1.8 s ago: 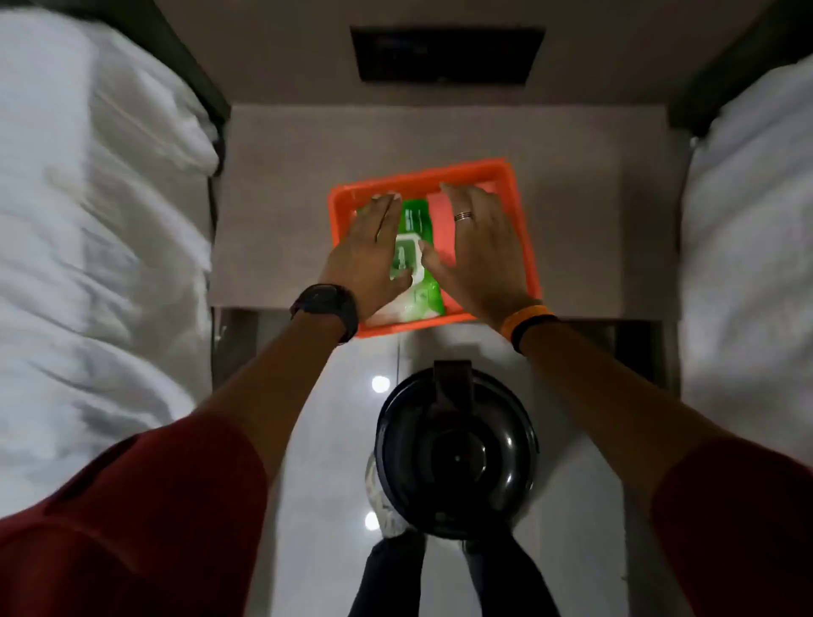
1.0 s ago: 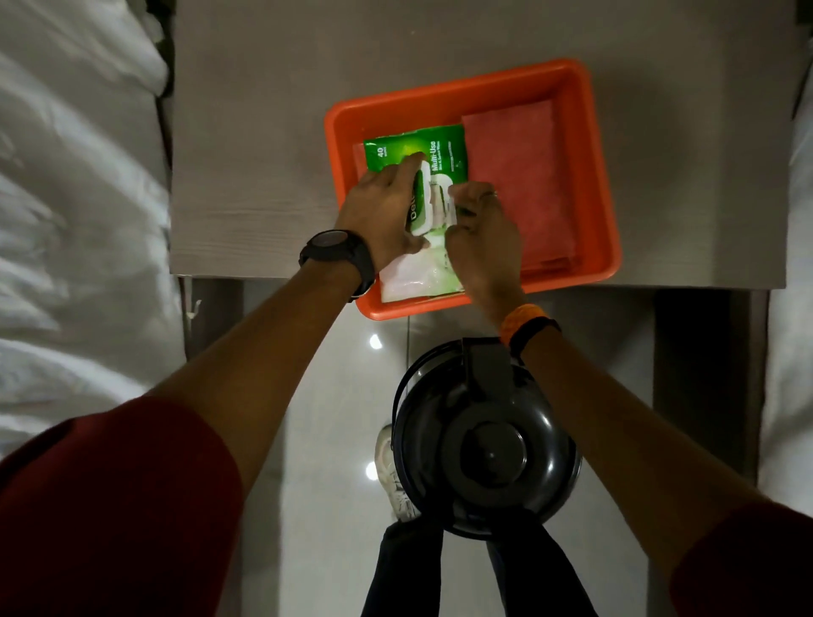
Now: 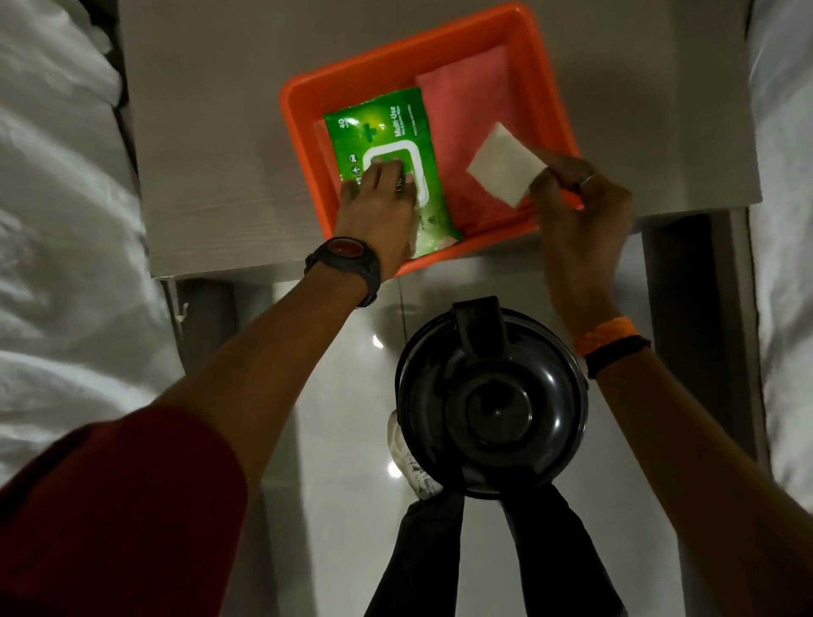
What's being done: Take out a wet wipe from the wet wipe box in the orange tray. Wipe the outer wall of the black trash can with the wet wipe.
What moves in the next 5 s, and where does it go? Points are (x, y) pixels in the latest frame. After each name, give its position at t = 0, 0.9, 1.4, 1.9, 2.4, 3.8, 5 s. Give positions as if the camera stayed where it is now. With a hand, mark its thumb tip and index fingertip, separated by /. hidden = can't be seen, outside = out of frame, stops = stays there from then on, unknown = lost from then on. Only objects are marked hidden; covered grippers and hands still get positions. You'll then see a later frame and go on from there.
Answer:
white wet wipe: (506, 165) (629, 404) (623, 393) (588, 376) (531, 341) (577, 417) (583, 403)
black lidded trash can: (492, 402) (492, 402) (492, 416) (518, 422) (497, 426) (511, 431) (515, 417)
green wet wipe pack with flip lid: (391, 176) (365, 179) stops
left hand: (408, 211)/(399, 179) (637, 375)/(616, 378) (570, 434)/(579, 402) (532, 478)/(530, 430) (493, 481)/(501, 413) (550, 400)/(515, 352) (546, 343)/(528, 365)
right hand: (538, 180)/(526, 169) (647, 392)/(634, 385) (632, 415)/(623, 405) (579, 387)/(579, 364) (539, 342)/(527, 340) (578, 457)/(567, 416) (586, 444)/(579, 404)

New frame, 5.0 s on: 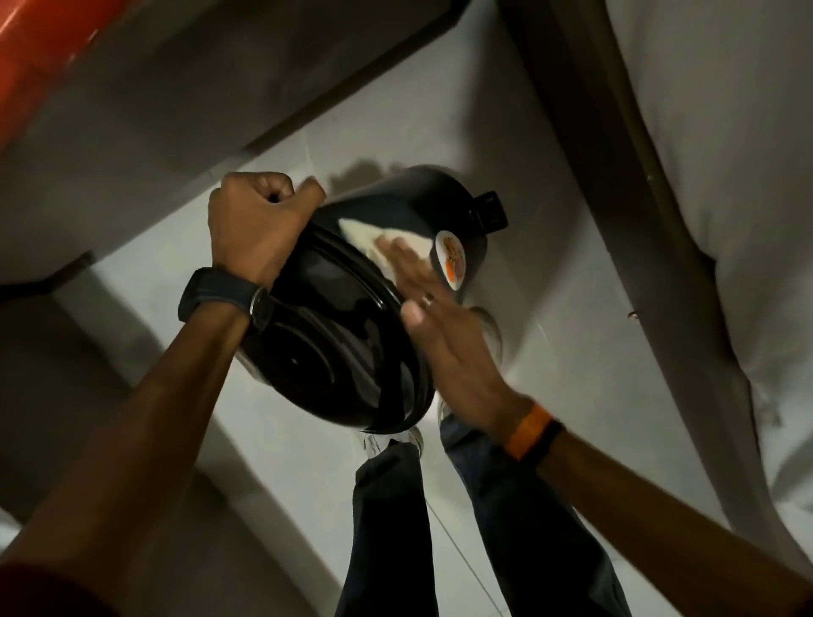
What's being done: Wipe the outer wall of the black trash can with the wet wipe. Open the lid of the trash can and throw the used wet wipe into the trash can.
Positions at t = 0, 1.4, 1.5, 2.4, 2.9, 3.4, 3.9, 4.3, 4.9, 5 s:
white wet wipe: (381, 244) (440, 245) (434, 247) (361, 307) (413, 290) (426, 263) (438, 240) (371, 223) (521, 323) (550, 362)
black lidded trash can: (358, 303) (361, 353) (355, 352) (330, 346) (322, 335) (316, 343) (289, 329) (285, 327) (286, 319) (289, 328)
left hand: (309, 181)/(281, 224) (311, 245)/(284, 296) (300, 234)/(280, 287) (311, 245)/(285, 282) (266, 217)/(235, 255) (445, 309)/(409, 312) (406, 404)/(442, 342) (368, 410)/(298, 300) (241, 381)/(196, 313) (152, 396)/(128, 345)
right hand: (399, 298)/(387, 249) (447, 245)/(444, 224) (436, 265)/(434, 237) (401, 321)/(369, 296) (416, 312)/(403, 294) (450, 282)/(451, 302) (444, 242)/(440, 236) (382, 255)/(381, 256) (541, 345)/(548, 326) (554, 372)/(562, 346)

